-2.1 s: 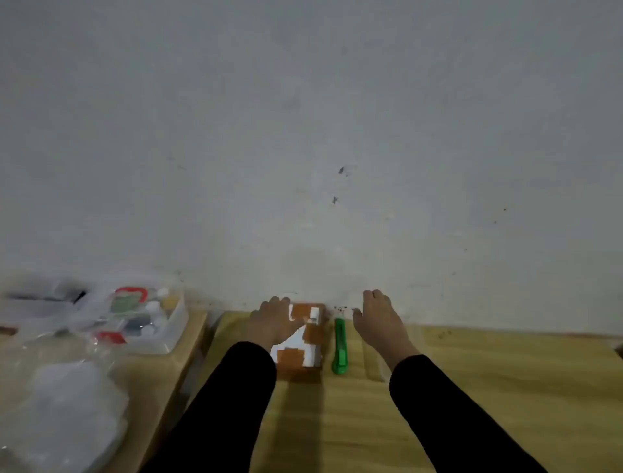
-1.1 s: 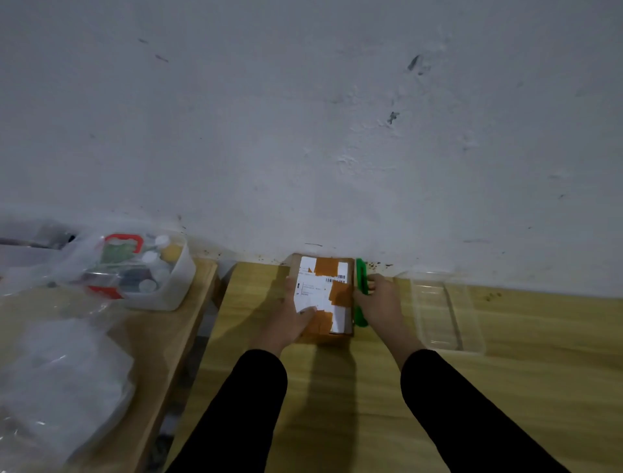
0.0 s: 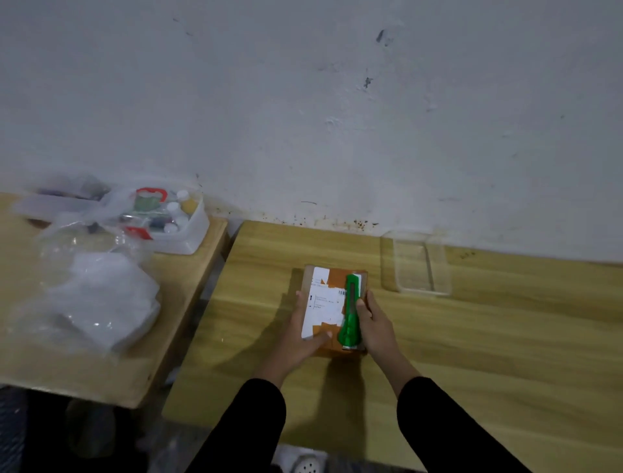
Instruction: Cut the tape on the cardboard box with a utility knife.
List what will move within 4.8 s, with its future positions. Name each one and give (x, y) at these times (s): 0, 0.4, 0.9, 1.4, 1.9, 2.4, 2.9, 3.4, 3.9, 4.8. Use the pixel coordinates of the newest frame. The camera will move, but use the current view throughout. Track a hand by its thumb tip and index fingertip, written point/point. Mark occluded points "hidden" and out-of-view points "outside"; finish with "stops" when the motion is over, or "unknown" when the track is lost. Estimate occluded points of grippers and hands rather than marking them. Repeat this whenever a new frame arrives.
cardboard box with orange tape and white label: (333, 310) (336, 336) (308, 325) (309, 324) (307, 323) (323, 328) (330, 308) (344, 309) stops
green utility knife: (350, 311) (377, 324) (359, 297) (359, 302) (372, 327) (397, 331) (395, 318) (392, 306) (389, 308) (409, 311)
left hand: (334, 334)/(300, 291) (321, 351)/(303, 315) (295, 318)/(262, 294) (291, 317)/(258, 296) (289, 316)/(257, 297) (304, 329)/(276, 311) (324, 309)/(295, 291) (341, 319)/(312, 296) (339, 318)/(310, 295) (350, 301)/(333, 269)
right hand: (355, 301)/(368, 287) (377, 340)/(378, 315) (366, 315)/(365, 287) (362, 312)/(357, 302) (379, 335)/(369, 327) (401, 341)/(396, 324) (399, 326)/(395, 310) (397, 315)/(391, 306) (392, 316)/(389, 321) (413, 319)/(407, 304)

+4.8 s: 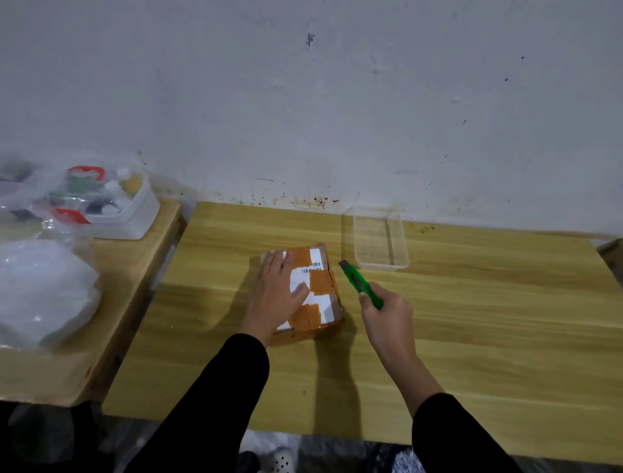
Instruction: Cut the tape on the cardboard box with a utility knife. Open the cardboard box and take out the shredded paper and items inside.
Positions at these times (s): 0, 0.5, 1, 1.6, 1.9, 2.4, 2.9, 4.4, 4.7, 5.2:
cardboard box with orange tape and white label: (303, 292) (288, 268) (295, 280) (296, 281) (294, 281) (296, 286) (271, 274) (255, 254) (254, 253) (258, 279)
green utility knife: (362, 285) (354, 265) (347, 282) (347, 275) (345, 292) (374, 297) (342, 275) (324, 225) (325, 233) (325, 233)
left hand: (305, 279)/(288, 247) (275, 249)/(252, 232) (281, 291)/(251, 269) (285, 291)/(253, 269) (281, 292)/(249, 271) (287, 300)/(254, 281) (237, 271)/(217, 259) (224, 231)/(216, 215) (224, 242)/(211, 223) (208, 279)/(198, 271)
right hand: (366, 292)/(361, 279) (358, 271)/(355, 258) (349, 289)/(349, 280) (352, 282)/(352, 284) (354, 302)/(353, 298) (372, 301)/(371, 291) (344, 289)/(348, 266) (322, 234)/(336, 224) (275, 210)/(274, 199) (304, 271)/(306, 264)

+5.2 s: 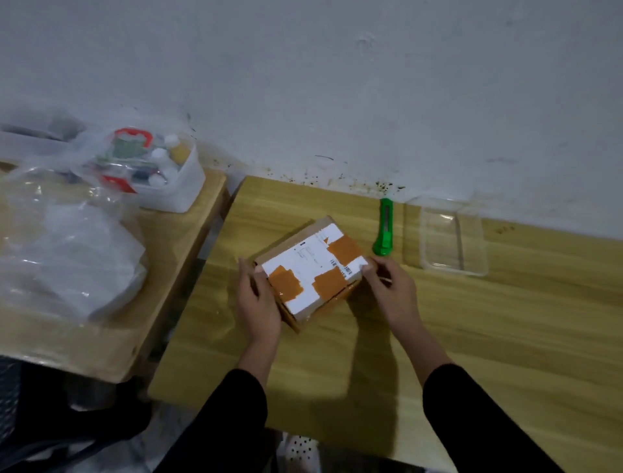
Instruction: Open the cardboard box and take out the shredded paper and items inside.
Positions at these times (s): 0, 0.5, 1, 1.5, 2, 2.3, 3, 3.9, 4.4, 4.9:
cardboard box with orange tape and white label: (311, 272) (344, 296) (342, 301) (348, 286) stops
bunch of white shredded paper: hidden hidden (342, 301) (342, 301) (342, 301) (342, 301) (344, 305) (340, 306) (347, 297) (516, 302)
left hand: (258, 268)/(246, 256) (293, 280)/(290, 263) (293, 288)/(292, 269) (311, 251)/(296, 220) (317, 240)/(303, 209) (317, 245)/(303, 217) (338, 334)/(336, 262) (330, 319)/(333, 279) (337, 308)/(346, 260) (495, 319)/(506, 261)
right hand: (365, 269)/(366, 261) (374, 327)/(374, 311) (382, 301)/(379, 301) (385, 191)/(380, 182) (372, 234)/(385, 206) (369, 242)/(382, 218) (349, 332)/(341, 262) (340, 318)/(345, 267) (358, 301)/(359, 249) (513, 337)/(524, 251)

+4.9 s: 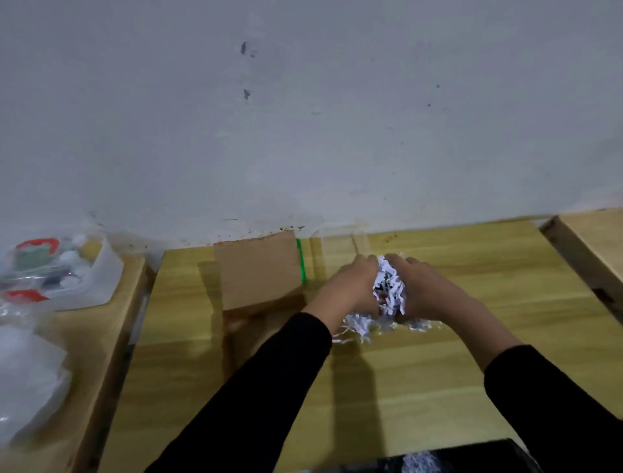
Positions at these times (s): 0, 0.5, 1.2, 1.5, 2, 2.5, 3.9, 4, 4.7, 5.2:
bunch of white shredded paper: (386, 295) (439, 337) (433, 336) (423, 338) (423, 338) (423, 338) (451, 334) (451, 331) (452, 319) (452, 319)
bundle of mint-green tubes and tan pack: hidden hidden hidden hidden hidden hidden (431, 341) (431, 341) (426, 333) (421, 260)
left hand: (376, 313)/(375, 267) (431, 346)/(431, 306) (423, 332)/(420, 295) (366, 291)/(365, 274) (235, 331)/(219, 314) (224, 334)/(216, 314) (380, 328)/(376, 307) (380, 318)/(373, 300) (390, 318)/(386, 295) (397, 319)/(384, 295)
right hand: (391, 322)/(383, 256) (432, 353)/(436, 306) (445, 347)/(437, 300) (394, 314)/(382, 286) (276, 364)/(267, 363) (295, 354)/(287, 357) (512, 352)/(497, 325) (497, 332)/(486, 309) (435, 347)/(437, 332) (429, 264)/(429, 254)

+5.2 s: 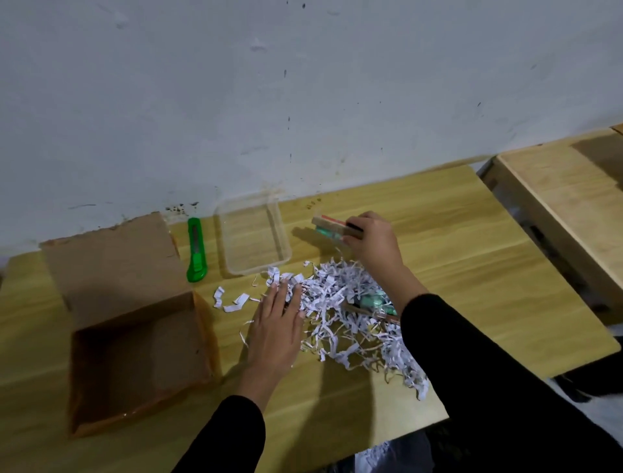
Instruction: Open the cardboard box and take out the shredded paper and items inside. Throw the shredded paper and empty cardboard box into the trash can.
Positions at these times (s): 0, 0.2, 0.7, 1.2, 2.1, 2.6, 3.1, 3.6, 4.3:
bunch of white shredded paper: (346, 317) (346, 317) (358, 317) (356, 315) (343, 316) (343, 316) (343, 316) (347, 318) (339, 323)
bundle of mint-green tubes and tan pack: (374, 307) (374, 307) (374, 307) (374, 307) (392, 286) (385, 224) (368, 232) (375, 239) (375, 239)
left hand: (303, 311)/(296, 280) (294, 311)/(296, 285) (363, 280)/(370, 268) (349, 280)/(342, 275) (333, 294)/(333, 281) (331, 298)/(333, 286) (329, 296)/(333, 283) (327, 305)/(331, 289) (269, 306)/(249, 287)
right hand: (346, 234)/(347, 222) (336, 239)/(336, 229) (383, 287)/(378, 280) (410, 286)/(410, 275) (383, 298)/(392, 264) (376, 233)/(386, 210) (363, 240)/(373, 215) (372, 291)/(369, 288) (385, 278)/(394, 255)

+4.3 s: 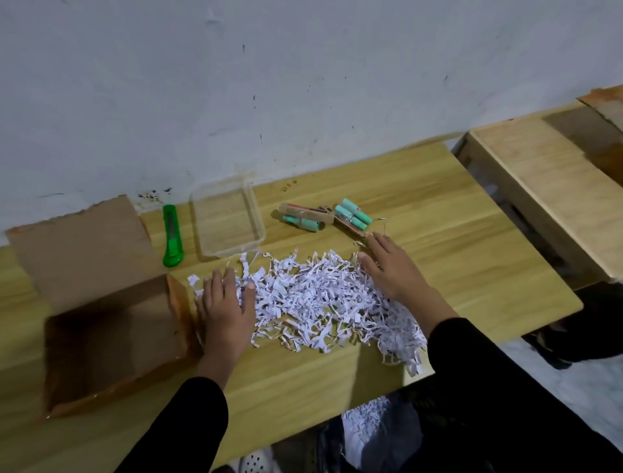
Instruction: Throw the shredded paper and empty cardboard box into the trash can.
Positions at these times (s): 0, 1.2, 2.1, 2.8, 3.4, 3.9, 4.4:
bunch of white shredded paper: (321, 302) (342, 301) (407, 356) (434, 455) (368, 431) stops
left hand: (248, 286)/(229, 269) (327, 305)/(314, 257) (400, 354)/(429, 324) outside/(491, 459) (483, 394)/(483, 377) (259, 310)/(245, 290) (254, 312)/(237, 287)
right hand: (360, 253)/(369, 231) (335, 349)/(365, 260) (454, 396)/(453, 371) outside (506, 434)/(518, 401) (334, 369)/(392, 314) (281, 290)/(305, 252)

